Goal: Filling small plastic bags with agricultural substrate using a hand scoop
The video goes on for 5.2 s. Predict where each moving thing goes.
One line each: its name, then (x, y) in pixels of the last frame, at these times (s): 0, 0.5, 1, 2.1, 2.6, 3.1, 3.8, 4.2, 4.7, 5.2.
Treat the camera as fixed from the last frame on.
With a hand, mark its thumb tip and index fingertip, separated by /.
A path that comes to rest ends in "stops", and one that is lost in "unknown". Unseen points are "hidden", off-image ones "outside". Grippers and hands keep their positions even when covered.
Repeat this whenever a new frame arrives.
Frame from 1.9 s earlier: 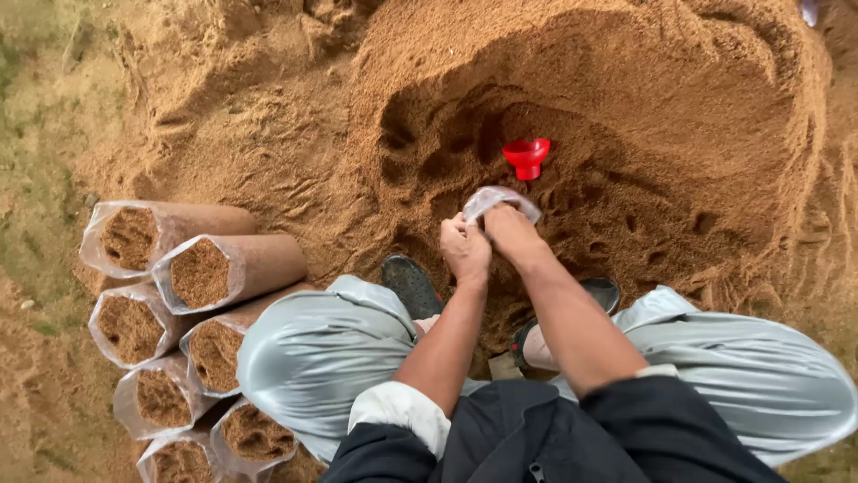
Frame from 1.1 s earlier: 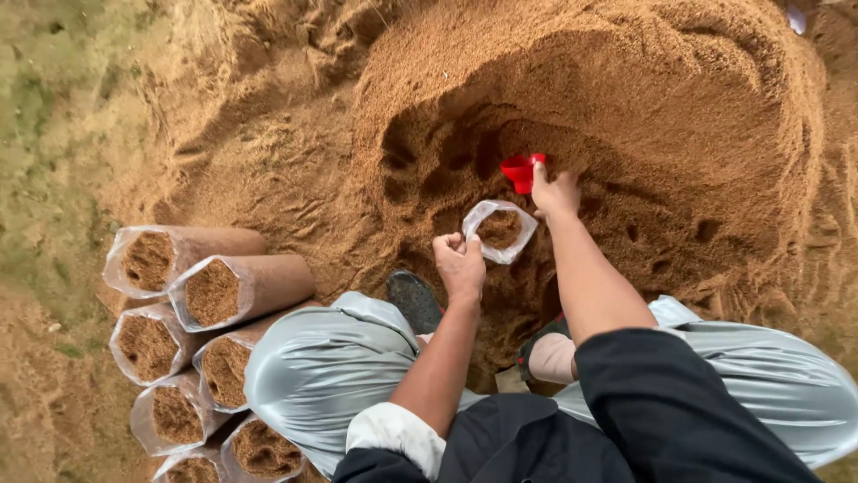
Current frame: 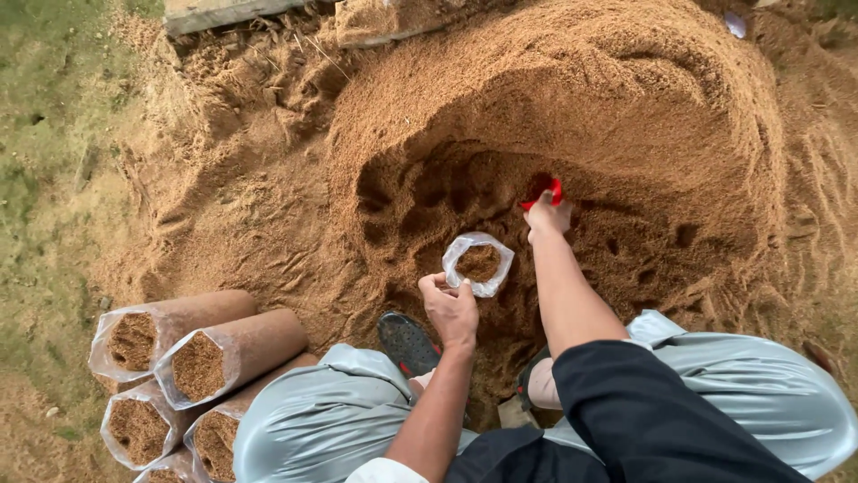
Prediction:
red plastic scoop: (543, 193) (535, 182) (547, 200) (539, 217) (532, 219) (544, 217) stops
clear plastic bag of substrate: (477, 264) (477, 262) (483, 258) (471, 270) (471, 276) (475, 263) (475, 253) (466, 263) (467, 258) (460, 256)
left hand: (465, 282)/(444, 276) (459, 282)/(448, 281) (467, 272)/(456, 246) (455, 279)/(428, 284) (441, 287)/(439, 279) (449, 285)/(448, 279) (464, 273)/(452, 275) (447, 282)/(448, 285) (444, 271)/(444, 276) (435, 278)/(428, 267)
right hand: (551, 192)/(562, 200) (550, 174)/(551, 181) (570, 199)/(561, 193) (535, 231)/(559, 215) (507, 266)/(510, 261) (478, 291)/(465, 281) (483, 275)/(479, 260) (468, 270)/(459, 259) (470, 280)/(460, 269) (459, 279)/(445, 267)

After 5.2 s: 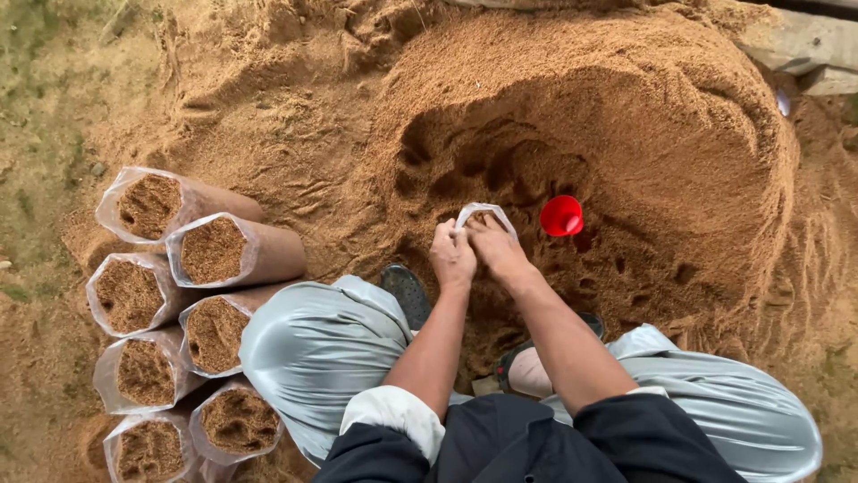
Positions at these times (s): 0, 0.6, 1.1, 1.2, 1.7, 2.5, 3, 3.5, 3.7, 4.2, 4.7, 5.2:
left hand: (459, 232)/(454, 221) (465, 237)/(461, 244) (463, 233)/(462, 232) (459, 233)/(458, 236) (465, 242)/(462, 238) (456, 235)/(462, 235) (472, 234)/(459, 224) (464, 240)/(467, 227) (460, 239)/(462, 226) (461, 232)/(462, 219) (464, 237)/(463, 225) (469, 241)/(469, 228)
right hand: (474, 243)/(463, 230) (477, 264)/(473, 255) (476, 262)/(467, 246) (478, 256)/(471, 246) (487, 261)/(478, 240) (487, 253)/(485, 246) (487, 265)/(483, 251) (489, 265)/(479, 249) (485, 259)/(477, 248) (492, 255)/(491, 248) (488, 261)/(478, 235) (484, 252)/(477, 233)

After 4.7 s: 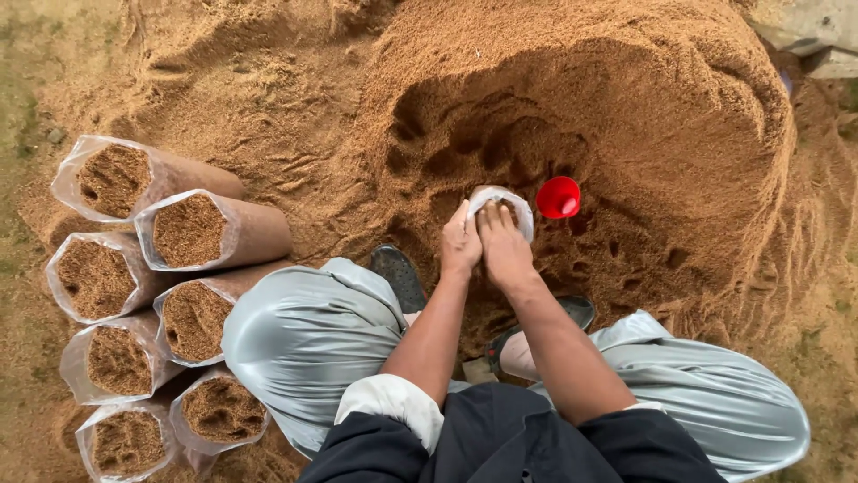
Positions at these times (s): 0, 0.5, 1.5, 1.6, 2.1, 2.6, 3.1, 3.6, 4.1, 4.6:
left hand: (469, 217)/(468, 203) (473, 220)/(473, 206) (477, 219)/(479, 205) (478, 220)/(480, 206) (479, 208)/(483, 191) (487, 218)/(488, 205) (480, 218)/(480, 206) stops
right hand: (492, 242)/(483, 214) (489, 233)/(482, 212) (494, 254)/(484, 233) (501, 249)/(494, 216) (514, 243)/(510, 243) (490, 257)/(490, 231) (492, 240)/(480, 224) (501, 249)/(493, 239) (503, 243)/(495, 217) (492, 256)/(485, 252)

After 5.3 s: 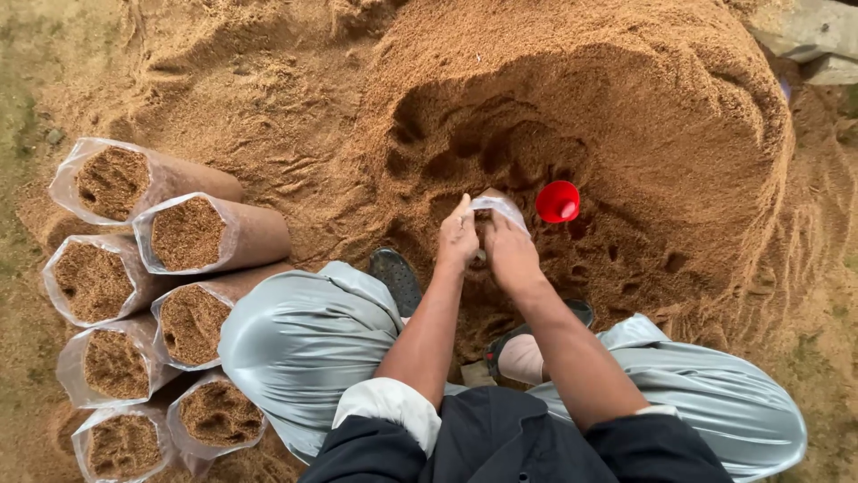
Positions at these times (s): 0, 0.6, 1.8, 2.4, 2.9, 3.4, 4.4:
red plastic scoop: (558, 203) (558, 203) (567, 196) (695, 260) (646, 196) (676, 216) (650, 200)
clear plastic bag of substrate: (496, 212) (494, 210) (499, 203) (526, 174) stops
left hand: (468, 211)/(468, 196) (472, 211)/(474, 201) (482, 230)/(442, 200) (499, 232)/(455, 214) (510, 239)/(460, 217) (544, 266)/(496, 228) (521, 270)/(482, 235)
right hand: (500, 240)/(491, 224) (479, 244)/(474, 221) (560, 202)/(586, 200) (686, 258)/(705, 277) (622, 195)/(643, 194) (662, 233)/(678, 194) (611, 208)/(645, 193)

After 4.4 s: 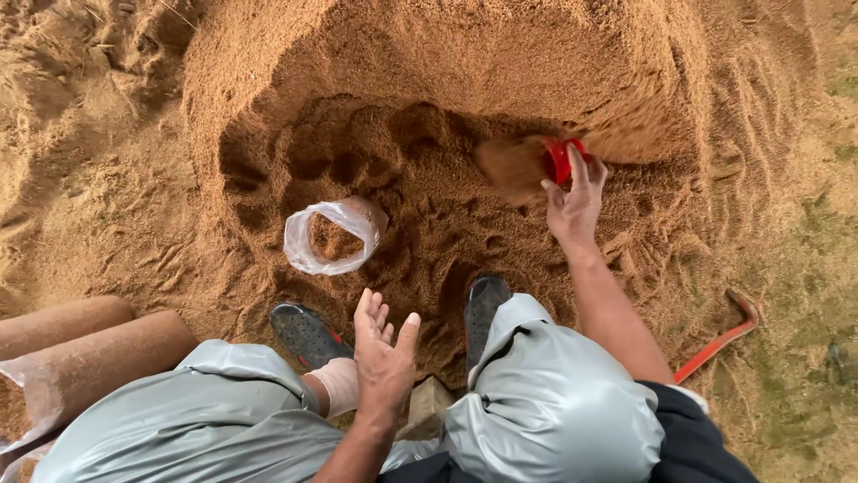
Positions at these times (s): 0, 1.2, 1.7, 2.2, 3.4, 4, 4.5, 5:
red plastic scoop: (563, 160) (641, 151) (588, 170) (655, 156) (635, 253) (492, 135) (586, 135) (599, 166)
left hand: (414, 323)/(368, 292) (420, 321)/(381, 292) (420, 319)/(380, 291) (420, 318)/(382, 290) (418, 300)/(382, 286) (405, 287)/(382, 282) (398, 291)/(382, 288) (395, 286)/(381, 284)
right hand: (540, 176)/(567, 144) (630, 145)/(639, 132) (580, 173)/(590, 160) (653, 148)/(666, 148) (620, 249)/(669, 253) (479, 147)/(519, 119) (629, 138)/(597, 117) (580, 157)/(618, 146)

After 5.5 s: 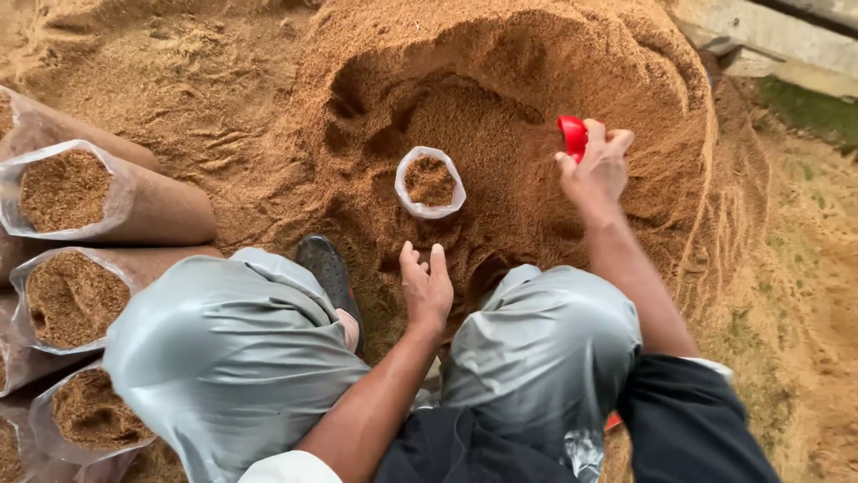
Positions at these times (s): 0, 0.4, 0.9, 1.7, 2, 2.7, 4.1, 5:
red plastic scoop: (574, 137) (577, 153) (532, 252) (516, 216) (498, 191) (526, 206) (505, 222) (505, 222)
left hand: (435, 247)/(405, 245) (415, 231)/(382, 228) (419, 217)/(384, 214) (419, 209)/(406, 194) (431, 203)/(411, 187) (423, 202)/(403, 196) (397, 194)/(397, 183) (398, 201)/(394, 207)
right hand: (562, 154)/(587, 127) (570, 172)/(591, 147) (532, 246)/(550, 259) (525, 217)/(531, 215) (499, 197)/(521, 187) (529, 207)/(552, 210) (433, 251)/(419, 225) (432, 219)/(419, 200)

